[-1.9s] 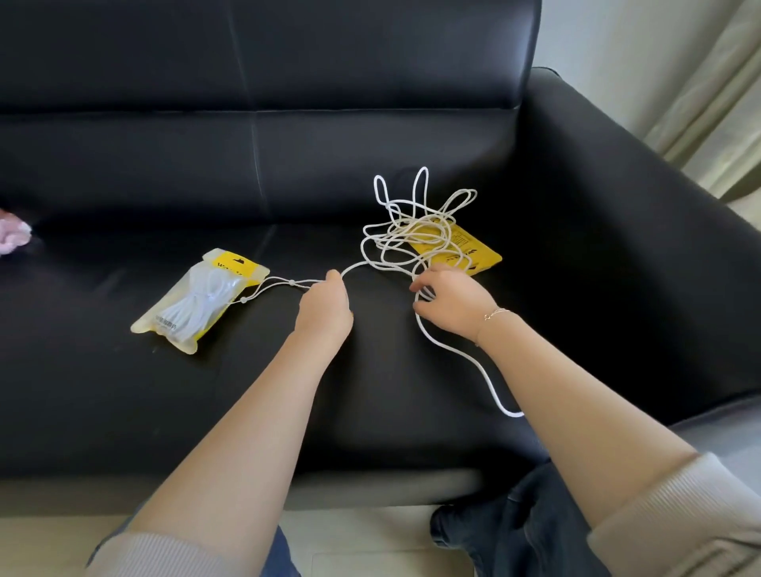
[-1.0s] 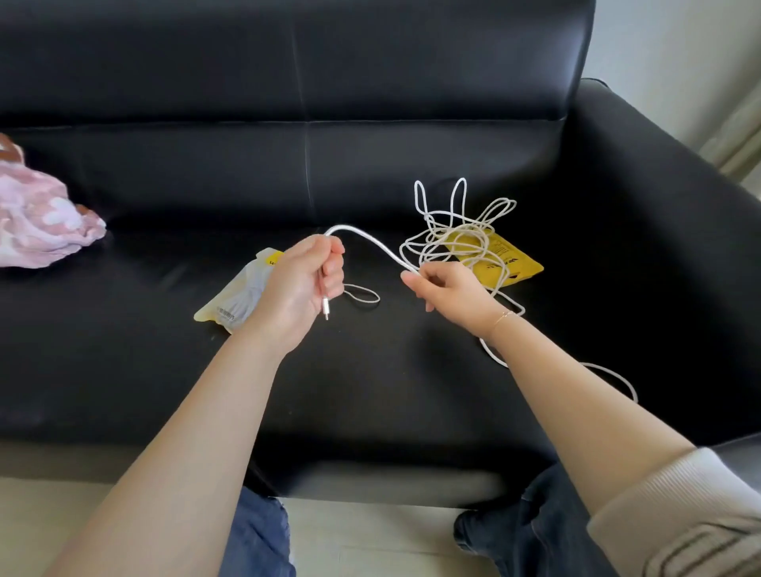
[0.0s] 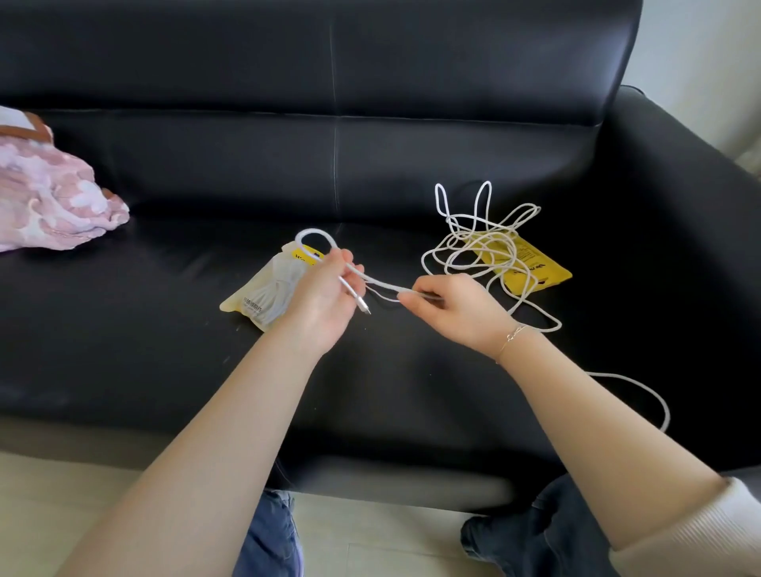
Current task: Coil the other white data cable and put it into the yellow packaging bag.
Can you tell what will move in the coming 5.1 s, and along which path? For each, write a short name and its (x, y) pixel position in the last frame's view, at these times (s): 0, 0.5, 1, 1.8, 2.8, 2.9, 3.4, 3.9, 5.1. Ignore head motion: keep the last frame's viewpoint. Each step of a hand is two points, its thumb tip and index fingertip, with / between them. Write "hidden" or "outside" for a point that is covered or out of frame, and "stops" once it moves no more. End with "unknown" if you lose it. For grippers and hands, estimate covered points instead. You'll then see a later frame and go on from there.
long white data cable: (446, 262) (434, 262) (432, 271) (421, 269) (416, 246) (410, 258) (400, 285) (398, 290) (405, 299)
left hand: (347, 253)/(357, 256) (305, 233)/(317, 232) (314, 238)/(312, 243) (405, 289)/(410, 314) (378, 255)/(388, 257) (374, 255)/(388, 255) (386, 279)/(407, 291) (360, 254)/(371, 252) (412, 281)/(423, 293)
right hand: (402, 292)/(424, 312) (419, 282)/(419, 292) (423, 290)/(442, 314) (431, 264)/(462, 281) (442, 243)/(435, 252) (433, 265)/(428, 278) (419, 284)/(409, 288) (417, 300)/(447, 325) (437, 266)/(435, 269)

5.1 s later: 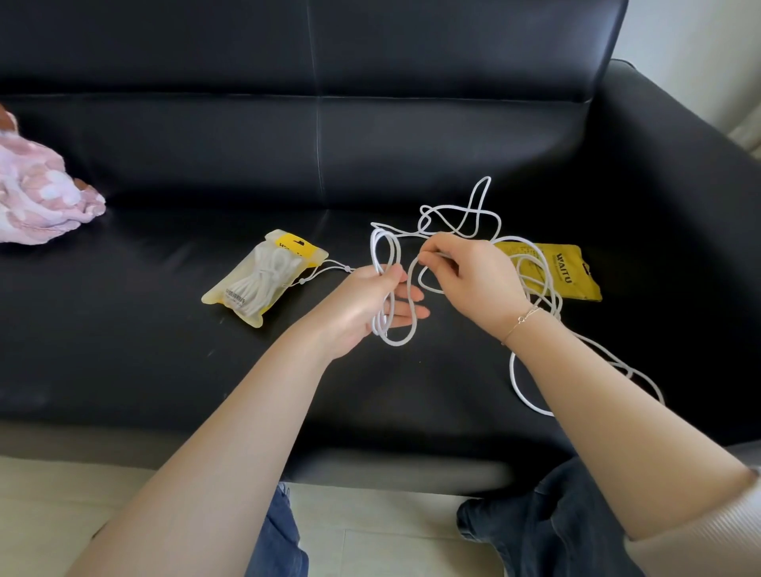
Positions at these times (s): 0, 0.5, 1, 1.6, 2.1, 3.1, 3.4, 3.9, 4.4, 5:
long white data cable: (392, 285) (398, 274) (408, 280) (414, 284) (351, 232) (349, 237) (342, 242) (324, 238) (359, 265) (385, 278)
left hand: (399, 267)/(411, 278) (415, 269)/(415, 293) (425, 295)/(423, 317) (412, 300)/(408, 319) (359, 242)/(369, 255) (361, 233)/(376, 244) (357, 238)/(372, 249) (346, 238)/(358, 253) (383, 264)/(402, 283) (417, 294)/(409, 317)
right hand: (425, 250)/(423, 253) (422, 250)/(437, 253) (419, 254)/(437, 276) (431, 242)/(432, 278) (448, 238)/(446, 256) (409, 261)/(415, 290) (404, 278)/(402, 301) (427, 284)/(424, 302) (416, 270)/(414, 286) (421, 241)/(417, 256)

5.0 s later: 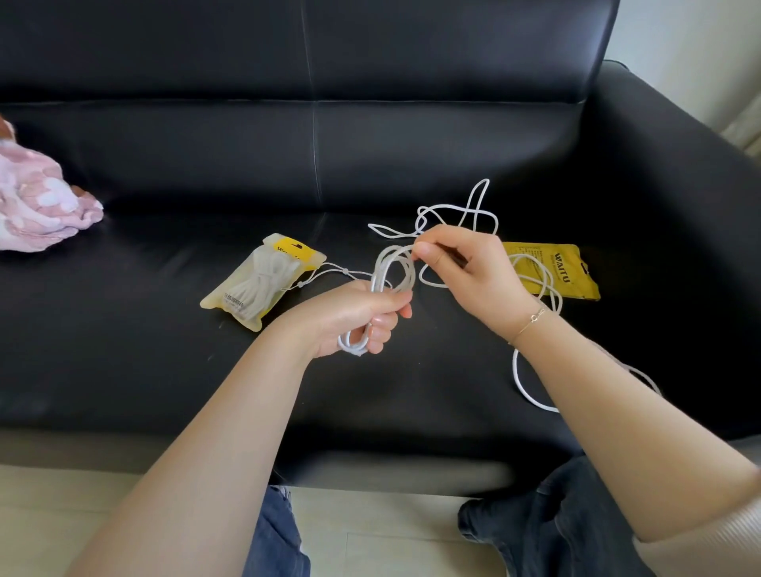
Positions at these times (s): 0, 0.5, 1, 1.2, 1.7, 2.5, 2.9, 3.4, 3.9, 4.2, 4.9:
long white data cable: (383, 280) (349, 246) (341, 248) (338, 250) (322, 264) (337, 266) (372, 286) (374, 285) (379, 277) (395, 286) (356, 255)
left hand: (415, 295)/(407, 318) (375, 243)/(392, 249) (366, 238)/(382, 248) (369, 235)/(382, 247) (322, 231)/(331, 242) (363, 264)/(373, 283) (403, 286)/(412, 304) (417, 285)/(404, 313) (425, 291)/(405, 303) (432, 281)/(420, 315) (386, 244)/(398, 255)
right hand: (418, 242)/(414, 257) (433, 256)/(426, 268) (419, 271)/(425, 293) (408, 282)/(408, 297) (418, 282)/(448, 305) (430, 286)/(433, 302) (427, 261)/(424, 270) (426, 244)/(422, 250) (440, 227)/(431, 231) (424, 234)/(447, 256) (401, 269)/(405, 287)

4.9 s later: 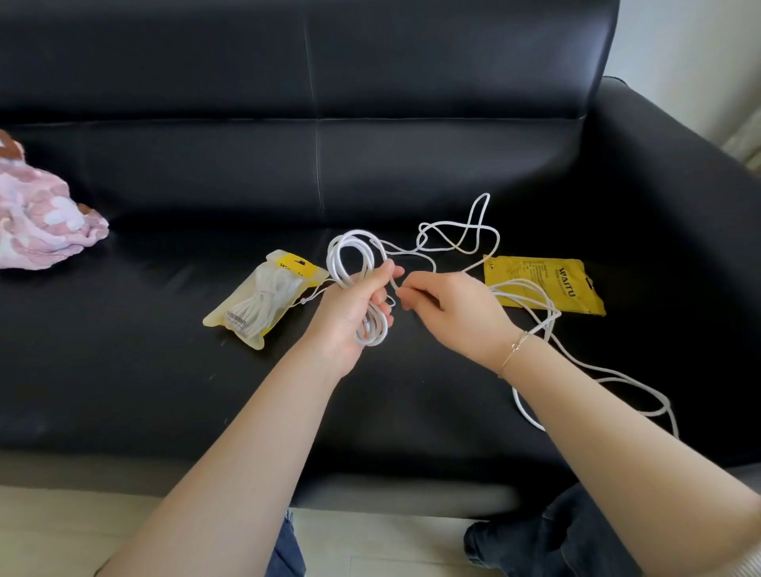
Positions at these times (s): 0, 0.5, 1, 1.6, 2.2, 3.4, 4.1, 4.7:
long white data cable: (359, 274) (344, 284) (314, 258) (376, 292) (374, 292) (365, 277) (316, 281) (360, 277)
left hand: (390, 262)/(401, 273) (340, 250)/(359, 255) (331, 236)/(338, 247) (412, 290)/(420, 303) (417, 292)/(400, 303) (401, 272)/(402, 279) (315, 248)/(321, 255) (384, 271)/(400, 284)
right hand: (405, 287)/(409, 305) (411, 300)/(429, 321) (443, 300)/(448, 315) (428, 278)/(424, 291) (450, 263)/(453, 282) (410, 298)/(413, 317) (442, 295)/(470, 323) (433, 297)/(438, 315)

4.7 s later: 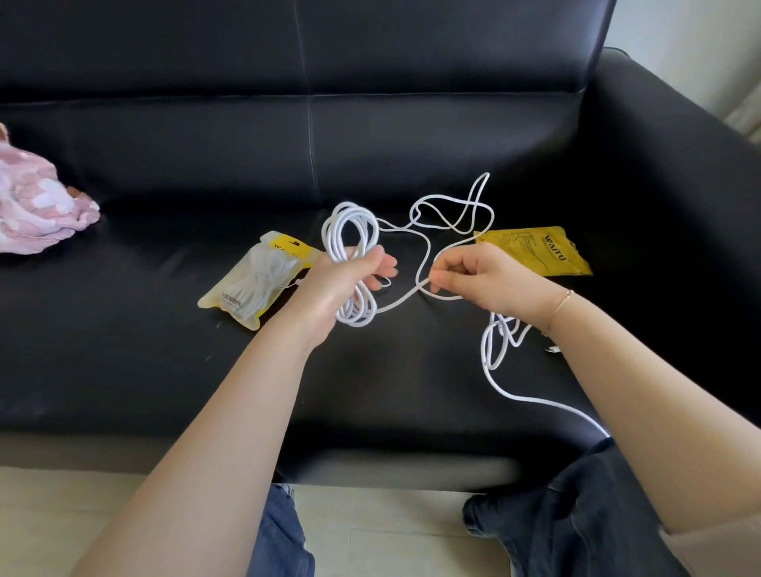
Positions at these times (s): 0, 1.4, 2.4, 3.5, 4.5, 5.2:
long white data cable: (353, 256) (356, 270) (340, 281) (358, 259) (344, 249) (386, 272)
left hand: (378, 249)/(394, 262) (373, 262)/(376, 282) (342, 242)/(346, 255) (394, 244)/(395, 258) (368, 239)/(368, 250) (410, 259)/(413, 281)
right hand: (427, 275)/(433, 293) (444, 277)/(480, 298) (462, 346)/(431, 335) (413, 275)/(412, 294) (443, 261)/(444, 278) (440, 254)/(451, 272)

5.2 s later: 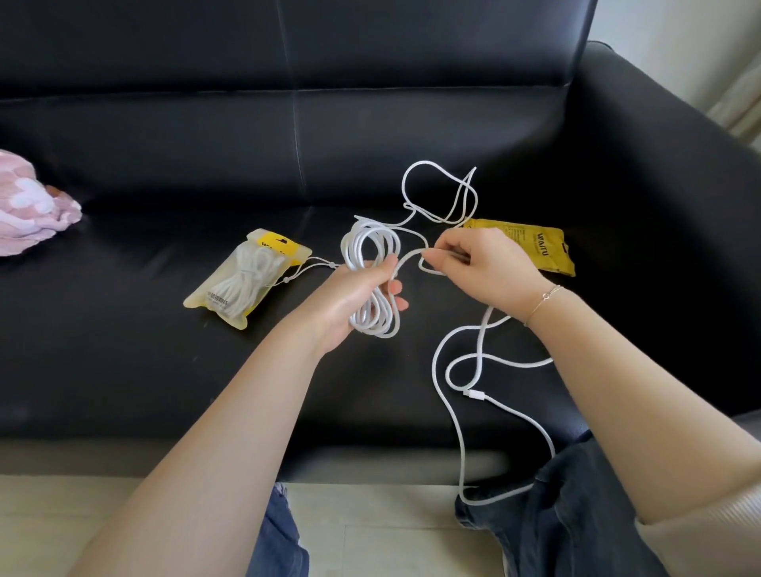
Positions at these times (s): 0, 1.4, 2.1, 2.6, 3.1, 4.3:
long white data cable: (372, 268) (351, 257) (323, 263) (361, 270) (372, 272) (335, 270)
left hand: (396, 255)/(400, 277) (381, 242)/(385, 252) (332, 227)/(336, 243) (393, 269)/(398, 276) (403, 259)/(401, 282) (356, 235)/(369, 246)
right hand: (426, 249)/(437, 266) (399, 272)/(399, 283) (426, 284)/(445, 304) (419, 267)/(423, 287) (415, 268)/(436, 288) (432, 248)/(430, 258)

